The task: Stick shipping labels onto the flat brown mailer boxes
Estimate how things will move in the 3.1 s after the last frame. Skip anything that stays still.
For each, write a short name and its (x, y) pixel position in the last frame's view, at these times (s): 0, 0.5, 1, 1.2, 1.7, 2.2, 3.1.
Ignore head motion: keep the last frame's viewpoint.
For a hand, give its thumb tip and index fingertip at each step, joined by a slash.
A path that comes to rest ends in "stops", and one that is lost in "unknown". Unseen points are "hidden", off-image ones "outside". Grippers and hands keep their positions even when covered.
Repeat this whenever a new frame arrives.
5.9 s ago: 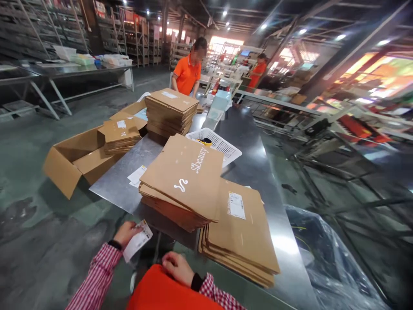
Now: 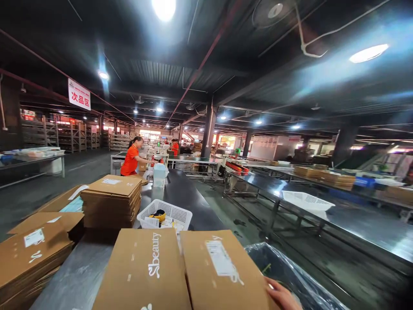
flat brown mailer box: (223, 274) (224, 303) stops
right hand: (240, 283)/(231, 278) (197, 285)/(190, 278) outside outside outside outside (150, 247)/(152, 234)

